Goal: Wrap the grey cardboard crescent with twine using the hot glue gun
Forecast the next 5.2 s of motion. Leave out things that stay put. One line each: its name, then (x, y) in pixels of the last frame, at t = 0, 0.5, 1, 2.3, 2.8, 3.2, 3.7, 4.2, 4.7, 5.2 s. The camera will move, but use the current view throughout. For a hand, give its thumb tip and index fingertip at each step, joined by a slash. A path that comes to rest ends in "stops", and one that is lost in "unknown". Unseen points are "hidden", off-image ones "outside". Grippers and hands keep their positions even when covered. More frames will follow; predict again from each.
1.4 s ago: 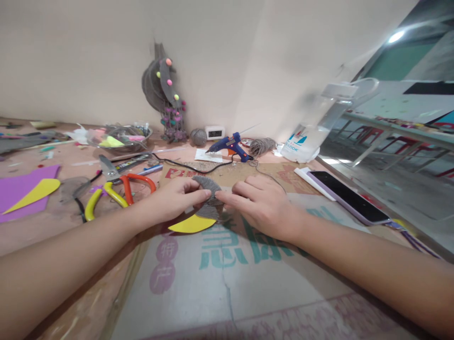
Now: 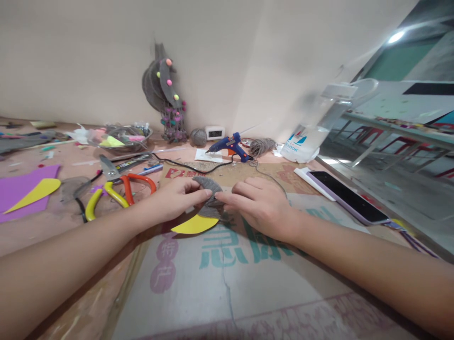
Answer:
yellow crescent partly wrapped in grey twine: (212, 202) (217, 197) (220, 193) (219, 190) (218, 191) (218, 191) (218, 191) (221, 189) (221, 187) (224, 185)
left hand: (212, 192)/(203, 205) (212, 187)/(201, 202) (215, 190)/(207, 201) (211, 184)/(203, 198) (209, 190)/(207, 196) (212, 192)/(207, 196) (207, 190)/(207, 196) (215, 193)/(208, 199) (221, 201)/(211, 191) (215, 195)/(218, 191)
right hand: (229, 205)/(218, 195) (228, 192)/(228, 195) (230, 190)/(234, 198) (232, 191)/(229, 194) (233, 194)/(228, 195) (233, 194)/(227, 194) (233, 193)/(228, 193) (233, 194)/(229, 193) (233, 189)/(232, 192) (234, 185)/(233, 192)

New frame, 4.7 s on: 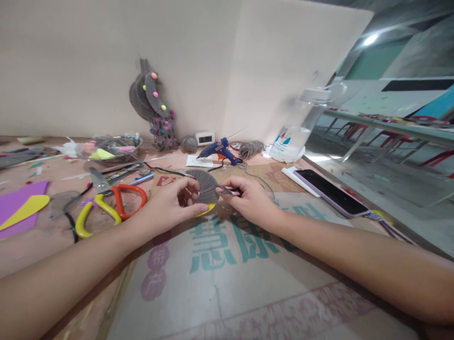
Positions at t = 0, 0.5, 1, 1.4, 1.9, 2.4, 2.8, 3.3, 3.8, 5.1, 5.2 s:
yellow crescent partly wrapped in grey twine: (209, 192) (212, 190) (210, 189) (209, 192) (209, 193) (210, 192) (208, 198) (204, 201) (203, 203) stops
pink utility knife: (233, 192) (234, 189) (234, 188) (232, 191) (232, 192) (233, 191) (233, 191) (224, 197) (221, 203) stops
left hand: (208, 205)/(200, 196) (202, 200)/(206, 196) (193, 184)/(193, 194) (201, 193)/(201, 196) (201, 194)/(200, 196) (200, 196)/(202, 195) (197, 185)/(195, 194) (198, 191)/(194, 201) (198, 194)/(189, 206) stops
right hand: (220, 193)/(220, 195) (221, 189)/(221, 195) (221, 189)/(221, 194) (220, 194)/(217, 196) (221, 194)/(218, 195) (221, 192)/(219, 195) (218, 191)/(222, 201) (219, 202)/(211, 191) (217, 204)/(213, 198) stops

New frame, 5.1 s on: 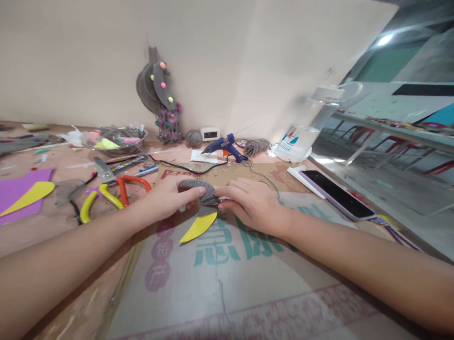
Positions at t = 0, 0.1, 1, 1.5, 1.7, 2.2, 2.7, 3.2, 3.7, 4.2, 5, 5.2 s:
yellow crescent partly wrapped in grey twine: (209, 199) (209, 199) (213, 195) (211, 192) (211, 190) (212, 194) (211, 195) (210, 194) (210, 195) (210, 194) (210, 189) (211, 190)
pink utility knife: (226, 199) (226, 199) (239, 191) (238, 188) (242, 183) (238, 190) (238, 188) (236, 190) (238, 190) (238, 189) (238, 190) (237, 186)
right hand: (221, 202)/(216, 195) (221, 202)/(217, 195) (221, 193)/(222, 198) (221, 191)/(222, 192) (229, 185)/(223, 178) (220, 192)/(219, 195) (223, 191)/(221, 188) (231, 193)/(226, 185) (229, 193)/(225, 185) (229, 194)/(225, 184) (228, 195)/(224, 186) (229, 189)/(224, 179)

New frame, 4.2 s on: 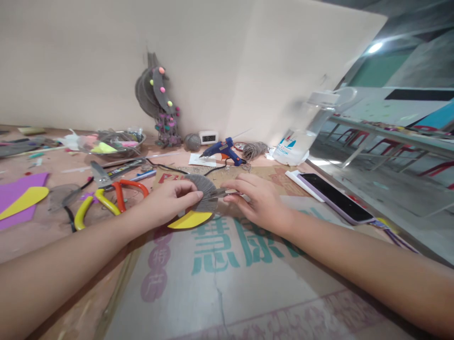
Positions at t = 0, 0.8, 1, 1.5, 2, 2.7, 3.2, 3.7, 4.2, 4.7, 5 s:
pink utility knife: (236, 194) (237, 194) (236, 191) (233, 190) (234, 191) (235, 197) (235, 196) (237, 193) (240, 181) (238, 185) (236, 190)
right hand: (227, 198)/(223, 188) (226, 200)/(222, 190) (227, 194)/(222, 183) (228, 192)/(223, 188) (227, 195)/(223, 188) (225, 201)/(218, 196) (226, 201)/(220, 201) (223, 198)/(220, 199) (230, 185)/(221, 175) (230, 188)/(222, 180) (229, 192)/(222, 185)

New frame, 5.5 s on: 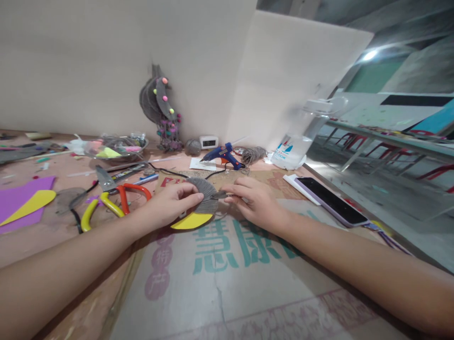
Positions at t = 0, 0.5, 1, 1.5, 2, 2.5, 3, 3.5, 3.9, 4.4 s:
yellow crescent partly wrapped in grey twine: (209, 200) (209, 199) (208, 197) (208, 196) (208, 197) (209, 195) (212, 199) (210, 192) (207, 188) (205, 187)
pink utility knife: (233, 196) (234, 192) (232, 199) (229, 200) (229, 200) (236, 189) (233, 200) (236, 172) (231, 194) (226, 192)
left hand: (205, 196)/(197, 206) (205, 194)/(196, 205) (204, 192)/(194, 204) (204, 192)/(194, 204) (204, 193)/(194, 204) (205, 191)/(193, 204) (207, 197)/(201, 205) (207, 193)/(195, 207) (204, 187)/(196, 199) (202, 185)/(194, 195)
right hand: (227, 199)/(221, 191) (229, 195)/(223, 185) (227, 202)/(220, 195) (228, 202)/(221, 196) (228, 202)/(220, 196) (230, 191)/(225, 183) (218, 201)/(218, 205) (233, 179)/(226, 165) (221, 197)/(217, 195) (241, 179)/(237, 178)

